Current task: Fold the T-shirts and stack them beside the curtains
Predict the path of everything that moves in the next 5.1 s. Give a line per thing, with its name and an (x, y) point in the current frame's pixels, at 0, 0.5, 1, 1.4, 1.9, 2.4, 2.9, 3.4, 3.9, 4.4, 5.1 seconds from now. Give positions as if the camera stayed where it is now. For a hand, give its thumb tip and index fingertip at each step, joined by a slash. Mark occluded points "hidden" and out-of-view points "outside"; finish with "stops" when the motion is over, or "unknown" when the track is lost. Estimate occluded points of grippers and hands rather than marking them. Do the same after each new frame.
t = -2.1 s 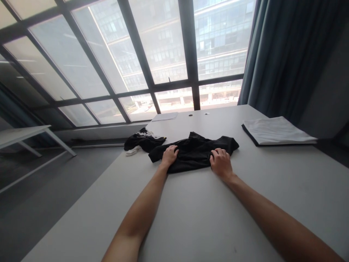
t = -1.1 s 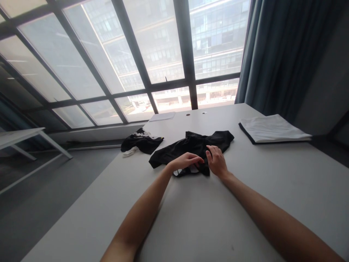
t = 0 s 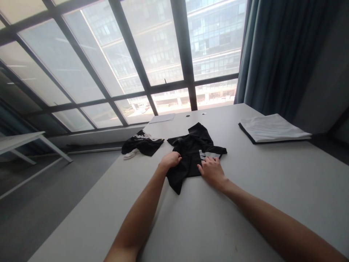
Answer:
black Nike T-shirt: (191, 153) (200, 153) (201, 154) (208, 156) (212, 169) (217, 185) (214, 187) (214, 195) (216, 196) (215, 184) (214, 182)
left hand: (183, 158)/(182, 160) (186, 150)/(188, 145) (182, 154)/(184, 148) (179, 153)/(181, 153) (178, 168)/(184, 164) (174, 210)/(182, 198) (194, 177)/(196, 166) (173, 170)/(181, 162) (173, 157)/(173, 158) (178, 129)/(174, 126) (191, 153)/(193, 146)
right hand: (199, 164)/(202, 166) (213, 152)/(213, 153) (213, 159)/(211, 158) (221, 151)/(217, 150) (226, 203)/(217, 209) (255, 236)/(248, 234) (227, 179)/(225, 167) (232, 154)/(229, 151) (216, 137)/(219, 138) (231, 123)/(232, 121) (215, 140)/(215, 136)

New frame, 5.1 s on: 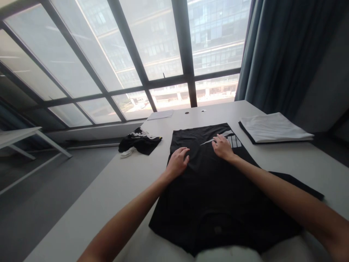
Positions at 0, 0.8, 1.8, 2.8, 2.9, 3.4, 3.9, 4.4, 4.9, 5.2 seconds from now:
black Nike T-shirt: (212, 183) (206, 188) (204, 186) (203, 189) (203, 189) (203, 186) stops
left hand: (188, 153)/(191, 146) (163, 187)/(163, 173) (123, 206)/(119, 191) (194, 175)/(192, 163) (194, 175)/(192, 163) (193, 173)/(192, 162) stops
right hand: (214, 140)/(214, 136) (211, 171)/(212, 162) (211, 172)/(211, 163) (208, 177)/(208, 165) (208, 176)/(208, 164) (264, 163)/(268, 168) (280, 168)/(276, 163) (276, 162)/(280, 168) (273, 169)/(275, 169) (274, 163)/(273, 160)

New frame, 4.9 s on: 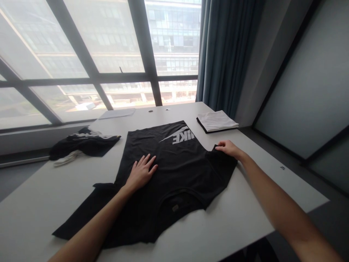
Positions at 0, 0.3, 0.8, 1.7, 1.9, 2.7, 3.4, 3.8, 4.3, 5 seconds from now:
black Nike T-shirt: (165, 175) (165, 174) (166, 172) (176, 174) stops
left hand: (156, 165)/(155, 156) (156, 165)/(155, 157) (167, 177)/(170, 164) (179, 194)/(185, 175) (180, 200)/(186, 178) unknown
right hand: (216, 148)/(218, 149) (218, 145)/(217, 143) (201, 154)/(199, 146) (188, 172)/(182, 160) (186, 179)/(180, 165) (191, 170)/(188, 158) (172, 143)/(162, 153) (186, 123)/(179, 126) (188, 117)/(183, 117) (148, 123)/(142, 128)

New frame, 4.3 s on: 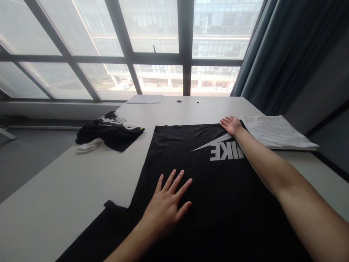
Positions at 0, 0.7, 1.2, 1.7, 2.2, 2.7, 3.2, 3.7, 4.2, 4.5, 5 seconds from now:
right hand: (229, 117)/(221, 116) (178, 118)/(170, 123) (168, 115)/(162, 116) (215, 136)/(206, 145) (215, 127)/(206, 134) (217, 127)/(207, 128) (224, 127)/(212, 127) (228, 130)/(213, 129) (225, 154)/(220, 146) (227, 186)/(225, 170) (230, 188)/(228, 172)

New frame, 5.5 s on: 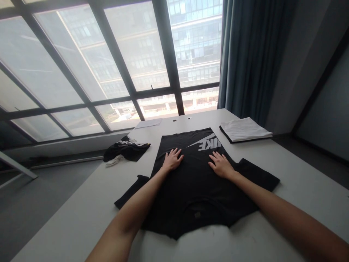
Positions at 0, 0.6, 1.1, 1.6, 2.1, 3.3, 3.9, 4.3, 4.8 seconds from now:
left hand: (184, 155)/(181, 149) (191, 195)/(192, 181) (189, 198)/(192, 183) (181, 193)/(185, 180) (182, 193)/(185, 180) (180, 189)/(182, 177) stops
right hand: (209, 163)/(210, 156) (201, 182)/(199, 172) (205, 182)/(202, 170) (206, 181)/(203, 171) (208, 179)/(206, 170) (210, 180)/(207, 170) unknown

